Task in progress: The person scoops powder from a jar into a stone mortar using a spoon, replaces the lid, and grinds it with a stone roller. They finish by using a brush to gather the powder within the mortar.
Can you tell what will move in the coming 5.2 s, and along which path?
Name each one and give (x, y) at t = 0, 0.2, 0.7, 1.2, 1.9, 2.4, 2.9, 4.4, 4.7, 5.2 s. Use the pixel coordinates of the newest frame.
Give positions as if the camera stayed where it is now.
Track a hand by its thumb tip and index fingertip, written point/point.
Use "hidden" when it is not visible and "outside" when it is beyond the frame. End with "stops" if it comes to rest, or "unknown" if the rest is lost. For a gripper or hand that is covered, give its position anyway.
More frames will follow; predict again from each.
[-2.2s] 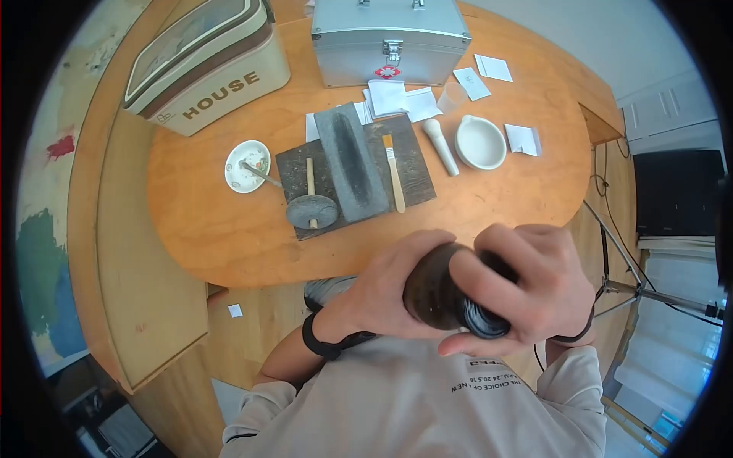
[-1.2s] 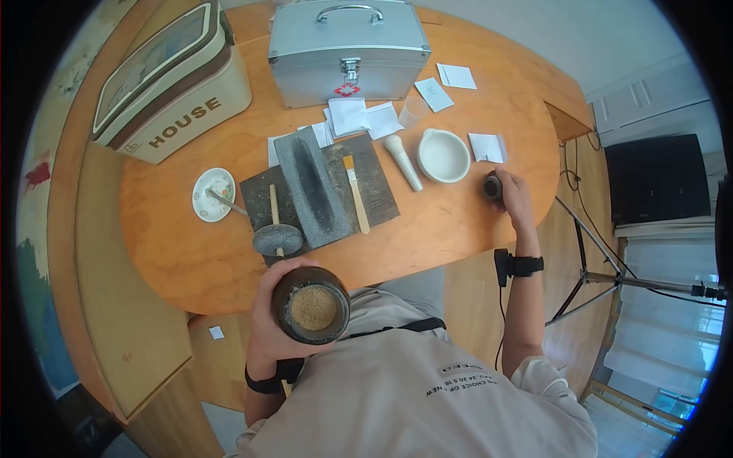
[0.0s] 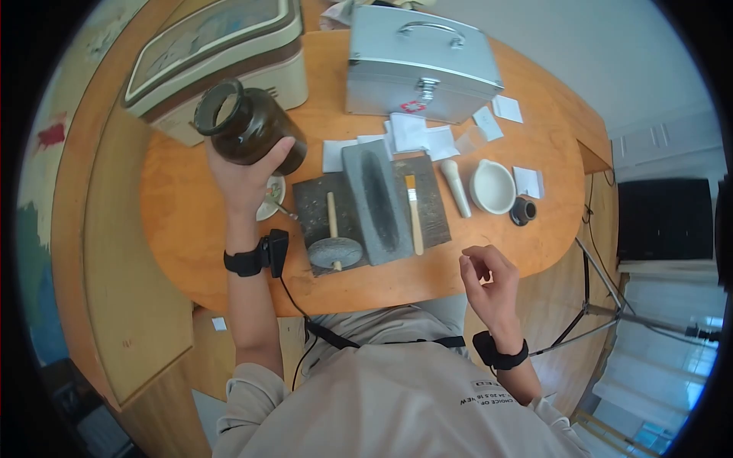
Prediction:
brown glass jar of powder: (249, 127) (236, 133) (221, 132) (244, 133) (298, 148) (315, 154) (331, 170) (330, 166) (328, 161) (324, 156)
thin metal spoon: (281, 207) (281, 207) (268, 196) (334, 194) (423, 210) (413, 211) (406, 218) (373, 177) (375, 165) (376, 147)
left hand: (289, 141)/(241, 104) (279, 139)/(223, 115) (260, 138)/(202, 120) (283, 144)/(220, 116) (330, 184)/(288, 114) (331, 195)/(298, 119) (331, 204)/(317, 130) (336, 188)/(313, 127) (333, 189)/(307, 125) (332, 185)/(301, 120)
right hand: (463, 262)/(465, 256) (365, 259)/(362, 244) (287, 219)/(291, 213) (374, 194)/(380, 189) (446, 221)/(449, 213) (438, 219)/(442, 210) (426, 231)/(422, 215) (401, 165)/(385, 163) (411, 150)/(392, 152) (425, 126)/(403, 133)

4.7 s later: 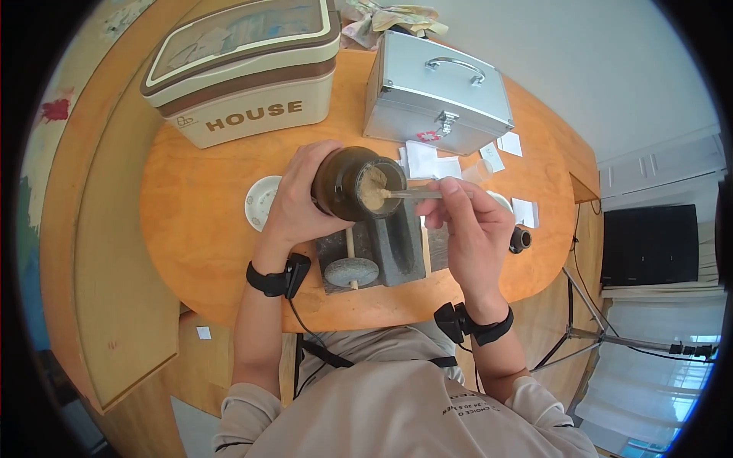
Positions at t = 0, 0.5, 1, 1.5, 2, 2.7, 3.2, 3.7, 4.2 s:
brown glass jar of powder: (356, 183) (352, 178) (351, 174) (345, 169) (351, 177) (357, 185) (355, 180) (346, 173) (345, 174)
thin metal spoon: (412, 194) (414, 177) (421, 174) (419, 224) (442, 224) (410, 195) (416, 185) (452, 206) (426, 227)
left hand: (356, 210)/(341, 146) (354, 206)/(335, 140) (356, 206)/(333, 138) (357, 202)/(327, 135) (354, 208)/(333, 138) (356, 211)/(343, 146) (354, 209)/(339, 143) (354, 207)/(332, 137) (353, 208)/(331, 137)
right hand: (447, 184)/(426, 183) (462, 163)/(438, 166) (480, 162)/(454, 162) (448, 230)/(443, 224) (471, 256)/(476, 241) (443, 190)/(424, 185) (462, 174)/(438, 175) (499, 201)/(476, 197) (448, 248)/(449, 239)

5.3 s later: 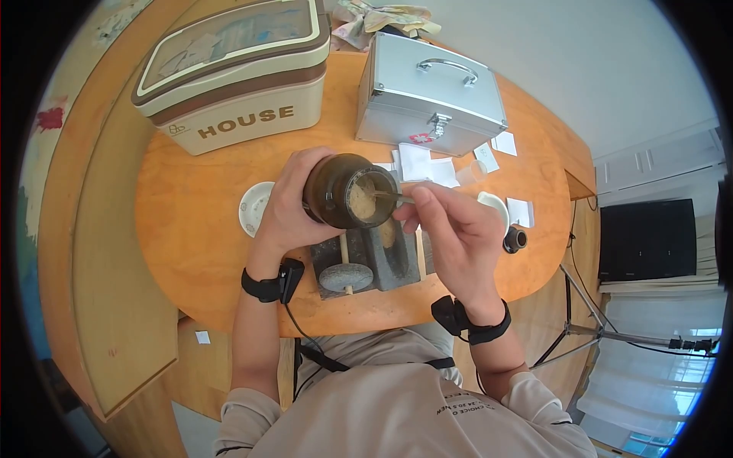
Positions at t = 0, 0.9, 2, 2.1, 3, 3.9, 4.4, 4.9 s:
brown glass jar of powder: (348, 191) (344, 186) (339, 181) (339, 180) (338, 180) (340, 184) hidden hidden
thin metal spoon: (393, 197) (402, 187) (412, 242) (415, 242) (412, 259) (424, 259) (413, 256) (425, 258)
left hand: (348, 215)/(336, 151) (348, 215)/(328, 148) stops
right hand: (415, 198)/(403, 192) (450, 178)/(427, 177) (438, 260)/(436, 251) (439, 260)/(439, 250) (435, 290)/(435, 277) (433, 282)/(436, 268) (436, 284)/(435, 271) (443, 287)/(439, 277)

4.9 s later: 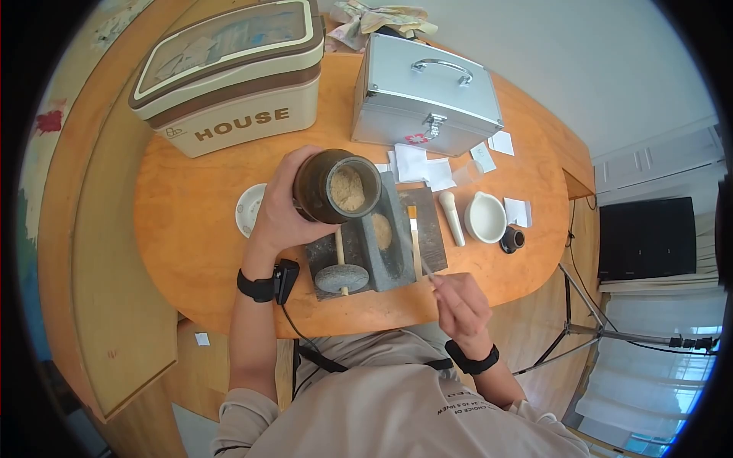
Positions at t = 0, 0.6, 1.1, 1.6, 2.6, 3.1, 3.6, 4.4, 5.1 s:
thin metal spoon: (420, 259) (402, 250) (407, 250) (433, 229) (399, 215) (399, 203) (424, 204) (421, 238) (423, 244)
right hand: (439, 288)/(434, 278) (432, 275)/(431, 264) (437, 276)/(434, 266) (479, 267)/(471, 245) (436, 208)/(415, 204) (447, 193)/(422, 193) (484, 198)/(457, 195) (446, 262)/(445, 252) (446, 276)/(441, 265)

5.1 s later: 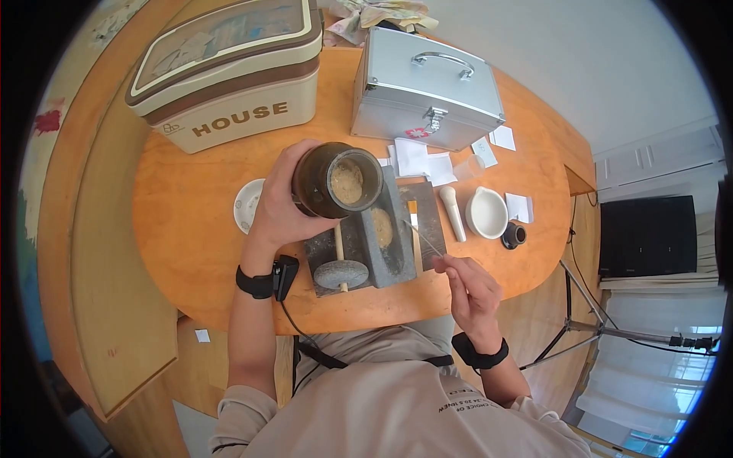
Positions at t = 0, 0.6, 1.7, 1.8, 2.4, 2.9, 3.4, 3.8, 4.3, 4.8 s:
thin metal spoon: (424, 239) (408, 260) (420, 243) (425, 236) (410, 246) (415, 249) (422, 245) (415, 253) (419, 239) (413, 237)
right hand: (447, 272)/(442, 261) (447, 282)/(441, 273) (450, 270)/(446, 259) (450, 270)/(444, 259) (443, 269)/(436, 255) (446, 268)/(441, 255) (454, 264)/(446, 252) (454, 258)/(443, 247) (453, 252)/(443, 241) (447, 256)/(435, 246)

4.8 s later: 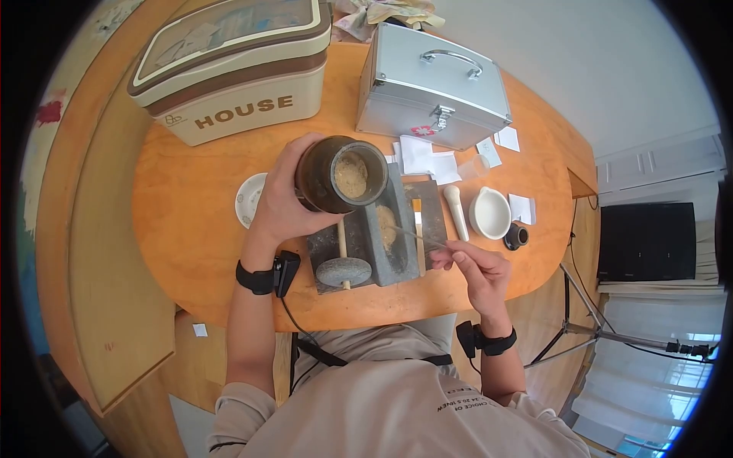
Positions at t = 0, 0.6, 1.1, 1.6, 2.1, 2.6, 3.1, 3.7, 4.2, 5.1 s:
thin metal spoon: (418, 236) (414, 252) (431, 224) (392, 200) (401, 205) (408, 197) (432, 218) (443, 221) (390, 207) (404, 202)
right hand: (452, 256)/(440, 246) (446, 254)/(433, 246) (469, 245)/(458, 232) (436, 230)/(425, 211) (442, 208)/(420, 200) (462, 197)/(436, 191) (473, 224)/(455, 216) (475, 254)/(472, 235) (431, 231)/(421, 213) (453, 208)/(432, 200)

